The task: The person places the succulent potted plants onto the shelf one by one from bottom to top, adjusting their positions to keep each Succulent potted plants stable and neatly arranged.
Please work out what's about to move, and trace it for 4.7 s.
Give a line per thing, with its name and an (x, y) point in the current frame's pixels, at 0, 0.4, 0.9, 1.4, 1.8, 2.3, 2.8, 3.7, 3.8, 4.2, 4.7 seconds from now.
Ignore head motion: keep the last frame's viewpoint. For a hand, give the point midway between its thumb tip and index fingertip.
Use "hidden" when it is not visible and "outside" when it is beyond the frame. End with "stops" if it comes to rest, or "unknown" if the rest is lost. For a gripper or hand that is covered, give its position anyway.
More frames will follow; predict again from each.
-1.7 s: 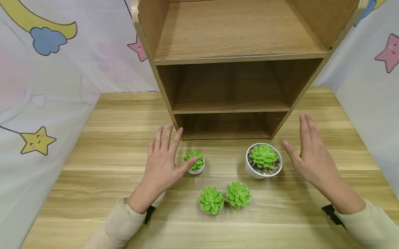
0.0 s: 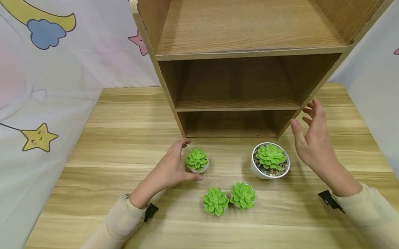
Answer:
left hand: (193, 157) (193, 157) (194, 157) (194, 159) (195, 160) (197, 161) (198, 161) (197, 164) (197, 164) (198, 162) (199, 159)
right hand: (297, 109) (295, 105) (293, 101) (292, 98) stops

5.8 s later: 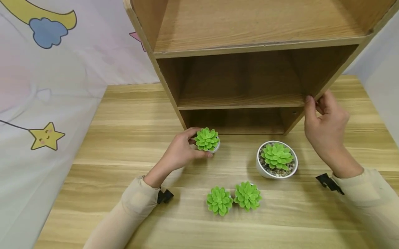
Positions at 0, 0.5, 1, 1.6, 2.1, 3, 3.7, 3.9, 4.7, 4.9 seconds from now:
small succulent in white pot: (208, 140) (210, 138) (211, 134) (213, 130) (214, 127) (216, 125) (216, 123) stops
left hand: (205, 143) (208, 141) (210, 137) (212, 132) (212, 131) (214, 130) (213, 125) stops

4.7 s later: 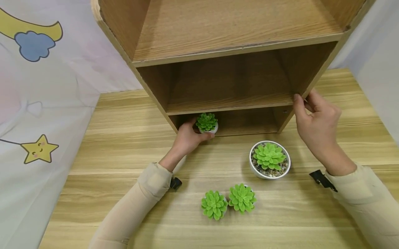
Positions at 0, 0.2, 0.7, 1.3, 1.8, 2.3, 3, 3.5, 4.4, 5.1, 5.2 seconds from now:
left hand: (205, 126) (204, 126) (204, 126) (205, 126) (204, 126) (202, 126) (200, 132) (199, 136) (198, 143) (203, 150) (204, 150)

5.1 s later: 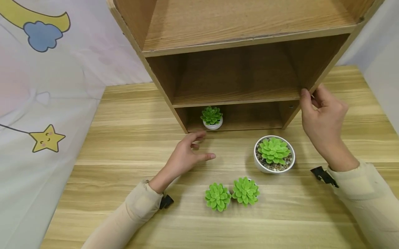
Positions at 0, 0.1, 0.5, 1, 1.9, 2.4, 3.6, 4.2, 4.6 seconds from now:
left hand: (207, 143) (208, 144) (212, 146) (219, 150) (238, 151) (245, 150) (257, 150) (260, 151) (265, 153)

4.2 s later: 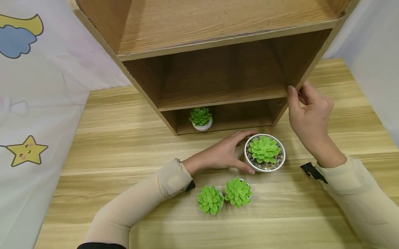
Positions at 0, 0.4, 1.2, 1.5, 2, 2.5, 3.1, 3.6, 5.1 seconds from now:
large succulent in white pot with pebbles: (264, 153) (264, 153) (265, 152) (264, 153) (264, 153) (264, 153) (265, 153) (265, 152) (249, 148)
left hand: (251, 150) (256, 152) (257, 151) (257, 152) (257, 152) (257, 152) (259, 153) (258, 152) (242, 149)

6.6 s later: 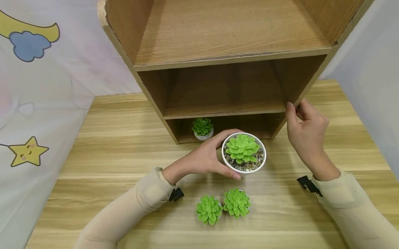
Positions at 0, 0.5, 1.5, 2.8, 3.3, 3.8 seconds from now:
large succulent in white pot with pebbles: (244, 153) (242, 152) (237, 146) (230, 134) (226, 129) (221, 125)
left hand: (237, 154) (236, 153) (231, 147) (224, 134) (221, 130) (217, 125)

